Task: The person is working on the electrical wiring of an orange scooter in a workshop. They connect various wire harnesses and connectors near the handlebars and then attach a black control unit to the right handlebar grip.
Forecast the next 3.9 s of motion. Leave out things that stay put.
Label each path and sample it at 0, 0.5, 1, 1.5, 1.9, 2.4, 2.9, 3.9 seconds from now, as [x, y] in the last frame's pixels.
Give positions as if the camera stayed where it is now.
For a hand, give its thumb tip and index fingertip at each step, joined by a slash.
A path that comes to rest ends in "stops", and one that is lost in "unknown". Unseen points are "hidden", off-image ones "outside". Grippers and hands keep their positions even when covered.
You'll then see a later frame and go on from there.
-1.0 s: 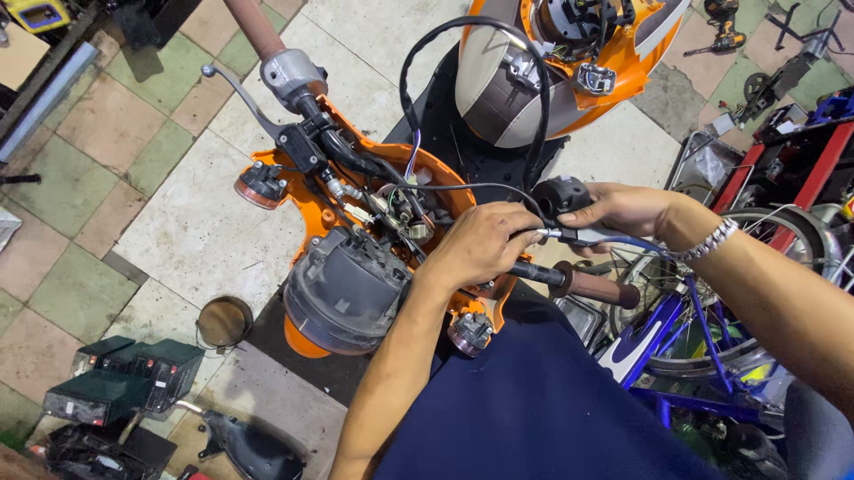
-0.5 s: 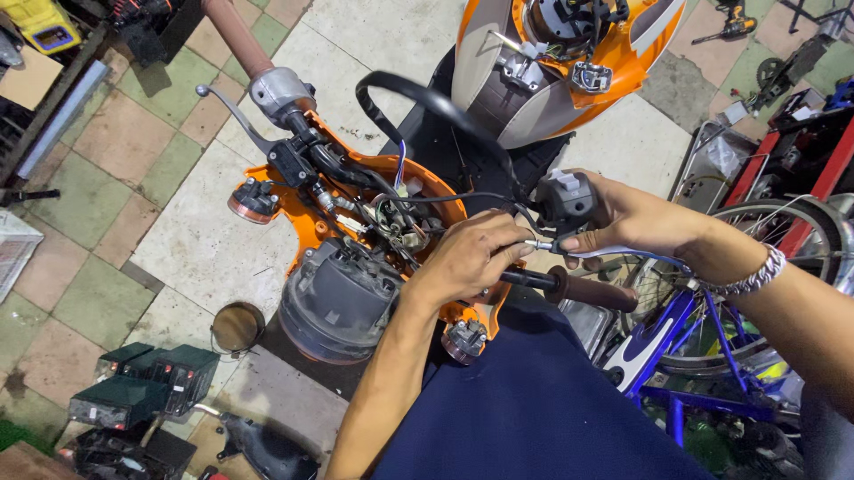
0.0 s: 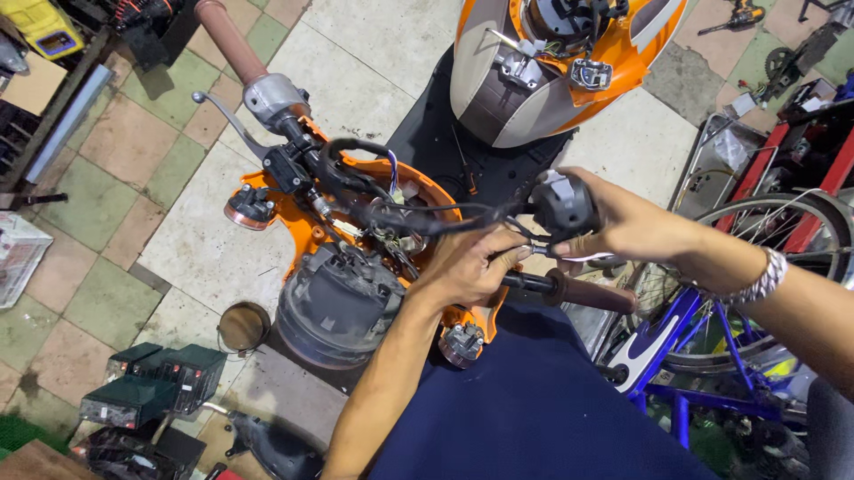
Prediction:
black handlebar control unit with lever and cable: [563, 207] [556, 206] [549, 219] [547, 207] [537, 215] [551, 240] [563, 255] [538, 312]
left hand: [520, 255]/[525, 244] [525, 259]/[525, 253] [492, 252]/[488, 234] [514, 248]/[502, 236] [518, 287]/[507, 280] [512, 292]/[497, 282] [512, 280]/[482, 273] [541, 301]/[508, 292]
right hand: [557, 251]/[537, 187] [547, 254]/[536, 181] [547, 198]/[535, 203] [549, 185]/[527, 212] [544, 188]/[522, 217] [553, 226]/[532, 224] [560, 275]/[547, 236] [570, 318]/[547, 278]

